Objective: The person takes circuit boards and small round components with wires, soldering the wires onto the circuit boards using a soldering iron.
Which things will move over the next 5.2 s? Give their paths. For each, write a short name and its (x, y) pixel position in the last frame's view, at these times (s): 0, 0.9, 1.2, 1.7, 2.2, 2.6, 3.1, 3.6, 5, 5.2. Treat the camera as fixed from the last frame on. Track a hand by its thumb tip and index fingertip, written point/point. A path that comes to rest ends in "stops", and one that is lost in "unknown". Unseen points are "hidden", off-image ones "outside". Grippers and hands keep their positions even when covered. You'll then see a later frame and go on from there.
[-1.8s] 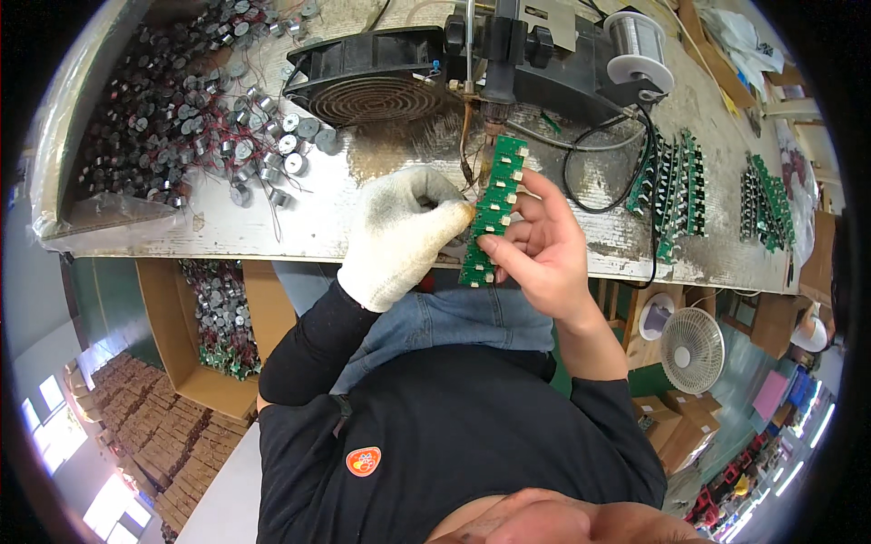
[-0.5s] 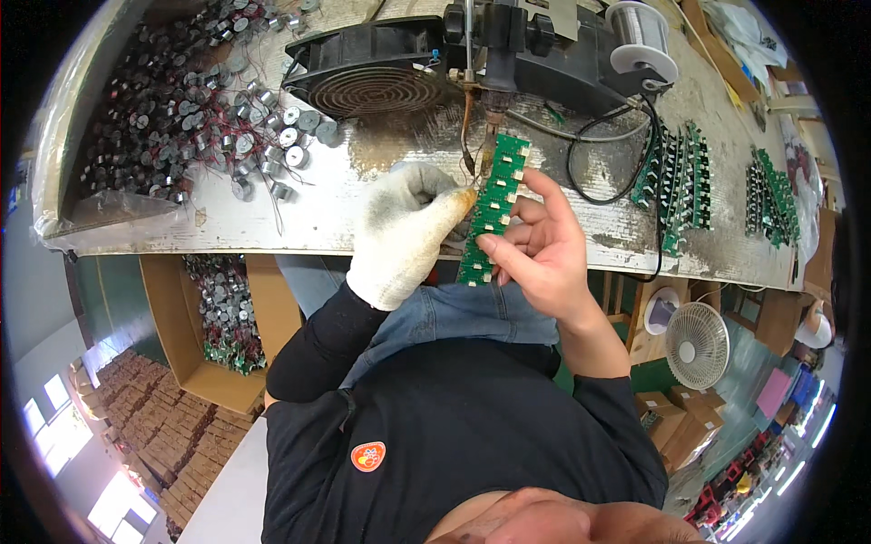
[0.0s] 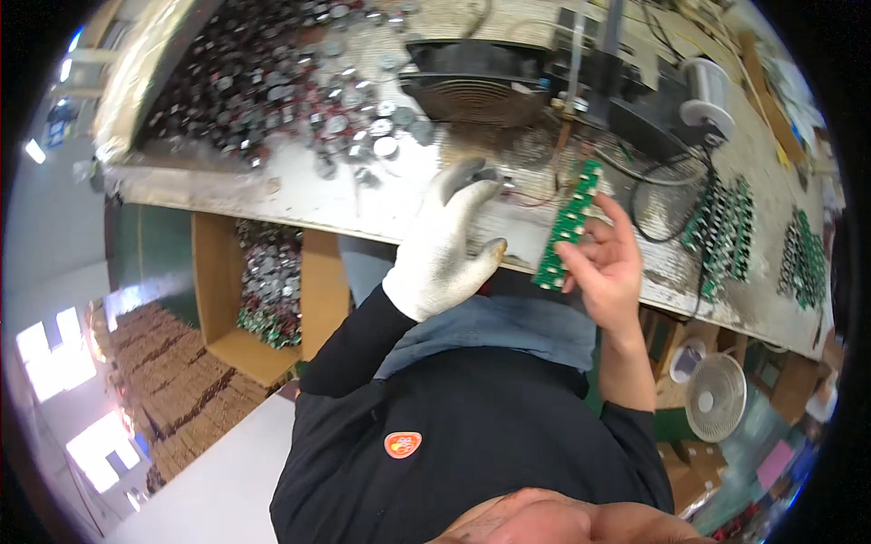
green circuit board strip: (569, 224) (572, 217) (572, 214) (566, 214) (564, 218) (571, 210) (572, 205) (567, 213) (585, 200) (585, 200)
round silver wired component: hidden (489, 164) (491, 161) (486, 164) (485, 164) (487, 164) (490, 165) (487, 166) (505, 148) (506, 147)
round silver wired component: hidden (467, 178) (467, 177) (461, 178) (462, 177) (468, 177) (470, 178) (471, 178) (483, 150) (482, 151)
round silver wired component: hidden (350, 155) (378, 218) hidden hidden hidden hidden hidden (479, 181) (479, 178)
left hand: (480, 236)/(485, 185) (349, 178)/(351, 171) (394, 214)/(390, 200) (492, 221)/(492, 208) (527, 220)/(522, 216) (534, 214)/(529, 217) (533, 211)/(527, 213) (533, 219)/(527, 219) (404, 183)/(374, 169) (410, 200)/(392, 197)
right hand: (564, 248)/(590, 194) (567, 238)/(591, 189) (568, 237)/(592, 188) (558, 250)/(587, 188) (556, 256)/(586, 190) (560, 249)/(591, 182) (559, 247)/(594, 180) (555, 253)/(589, 185) (575, 229)/(604, 174) (572, 232)/(603, 173)

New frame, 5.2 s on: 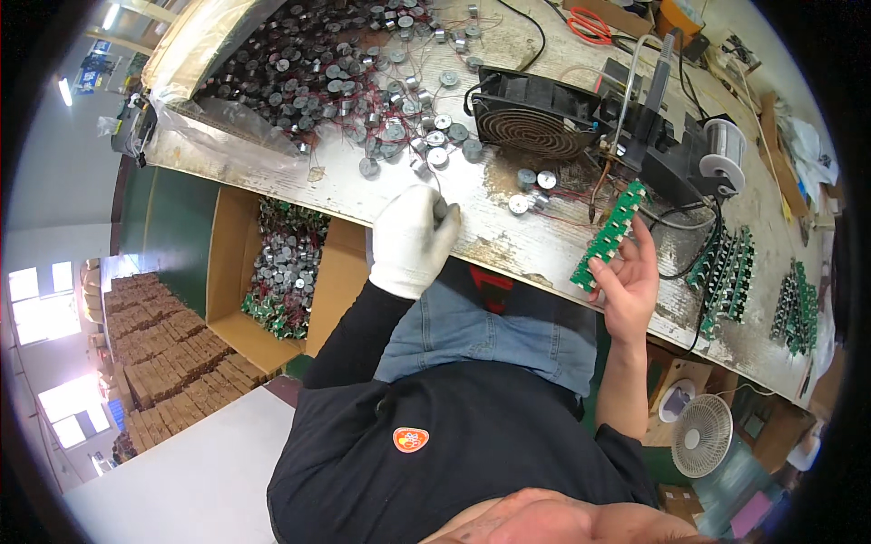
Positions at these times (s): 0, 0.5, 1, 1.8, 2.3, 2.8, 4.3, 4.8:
round silver wired component: (539, 199) (538, 202) (536, 203) (547, 202) (554, 200) stops
round silver wired component: (421, 169) (509, 221) hidden hidden hidden hidden (512, 194) (513, 192)
round silver wired component: hidden hidden hidden hidden hidden hidden (419, 165) (435, 231)
left hand: (453, 212)/(438, 206) (504, 217)/(501, 201) (558, 246)/(555, 242) (563, 242)/(560, 242) (561, 242)/(559, 244) (567, 244)/(556, 247) (438, 190)/(418, 163) (445, 197)/(434, 187)
right hand: (595, 262)/(628, 214) (592, 264)/(626, 213) (580, 280)/(609, 226) unknown

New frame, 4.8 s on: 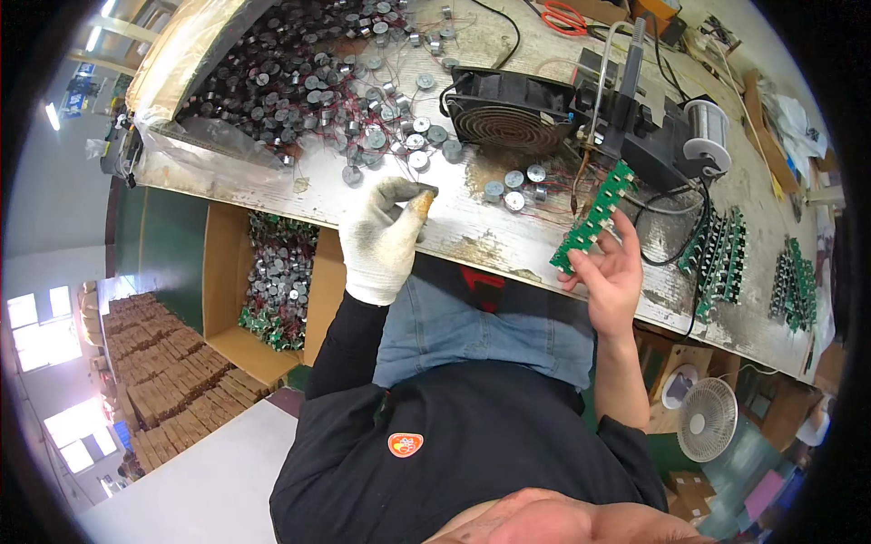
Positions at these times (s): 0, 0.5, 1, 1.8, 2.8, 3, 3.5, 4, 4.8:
round silver wired component: (418, 234) (502, 237) hidden hidden hidden hidden hidden (498, 197) (498, 201)
left hand: (425, 200)/(414, 190) (499, 220)/(496, 205) (543, 246)/(543, 240) (551, 240)/(545, 240) (550, 238)/(544, 240) (550, 235)/(543, 238) (551, 234)/(541, 238) (454, 206)/(445, 176) (447, 182)/(419, 154)

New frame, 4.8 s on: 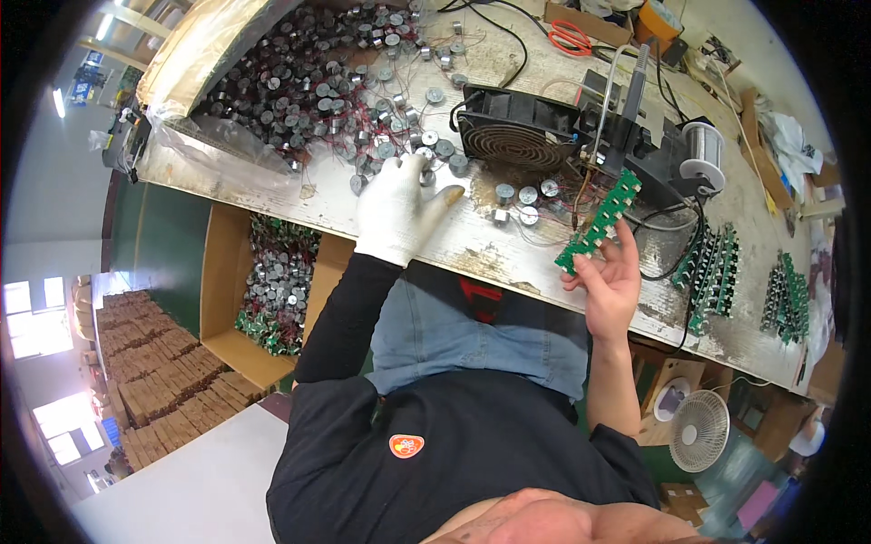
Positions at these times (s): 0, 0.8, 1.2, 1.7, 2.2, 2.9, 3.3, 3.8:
green circuit board strip: (600, 222) (600, 222) (599, 222) (597, 221) (599, 213) (612, 209) stops
round silver wired component: (426, 175) (444, 240) (443, 220) (491, 250) hidden hidden hidden hidden
left hand: (452, 194)/(426, 166) (444, 208)/(439, 203) (442, 194)/(439, 181) (495, 218)/(496, 206) (544, 249)/(538, 248) (542, 246)/(540, 243) (547, 240)/(546, 241) (546, 239)/(544, 241)

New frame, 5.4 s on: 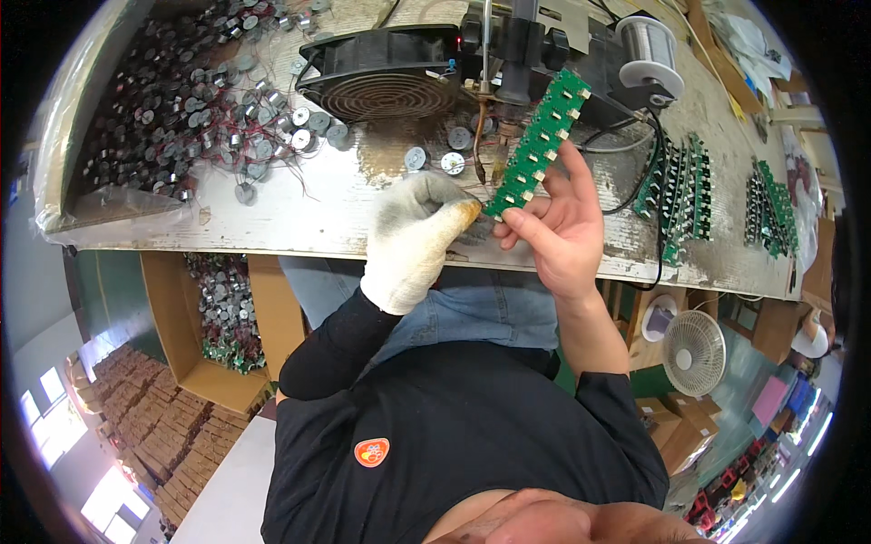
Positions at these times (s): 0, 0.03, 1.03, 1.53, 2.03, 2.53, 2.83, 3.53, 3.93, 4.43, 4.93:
green circuit board strip: (539, 144) (536, 145) (580, 280) (598, 202) (627, 277) (654, 318) (651, 369) (596, 328) (553, 290) (503, 277) (504, 274)
left hand: (466, 204)/(468, 207) (465, 204)/(467, 207) (591, 292)/(592, 276) (638, 230)/(622, 193) (621, 267)/(643, 251) (577, 297)/(574, 250) (610, 307)/(612, 279) (489, 294)/(486, 270) (498, 268)/(501, 243) (456, 229)/(457, 220) (470, 219)/(468, 222)
right hand: (516, 215)/(554, 135) (515, 215)/(553, 136) (658, 258)/(654, 230) (663, 202)/(660, 203) (631, 270)/(640, 255) (653, 317)/(661, 287) (649, 377)/(652, 355) (593, 332)/(601, 311) (553, 282)/(554, 268) (503, 277)/(501, 262) (501, 275)/(503, 264)

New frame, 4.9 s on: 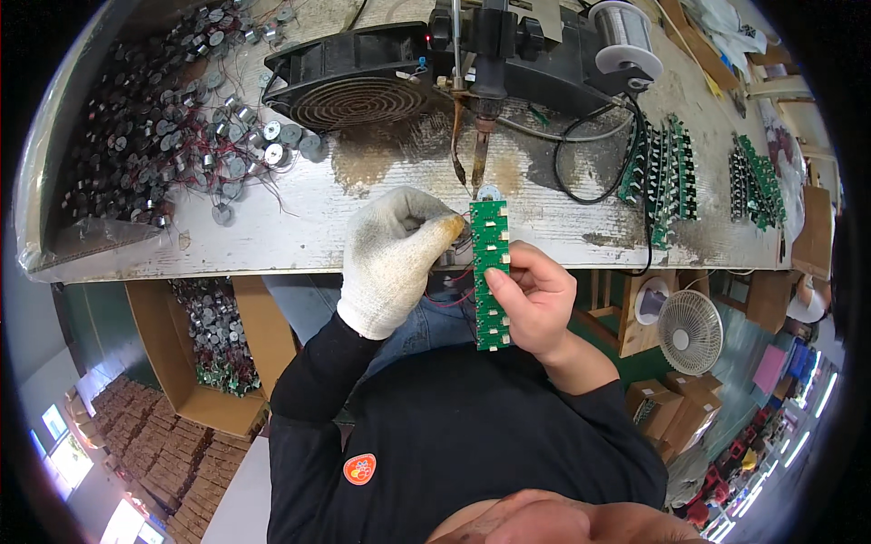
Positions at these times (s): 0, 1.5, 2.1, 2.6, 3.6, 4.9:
green circuit board strip: (491, 275) (489, 263) (541, 307) (609, 315) (578, 165) (599, 174)
left hand: (452, 222)/(450, 225) (451, 208)/(449, 211) (472, 313)/(468, 272) (602, 323)/(620, 284) (597, 174)/(602, 161) (625, 193)/(610, 153)
right hand: (488, 275)/(490, 264) (485, 264)/(488, 254) (534, 303)/(547, 299) (659, 308)/(664, 294) (645, 164)/(639, 169) (649, 162)/(641, 157)

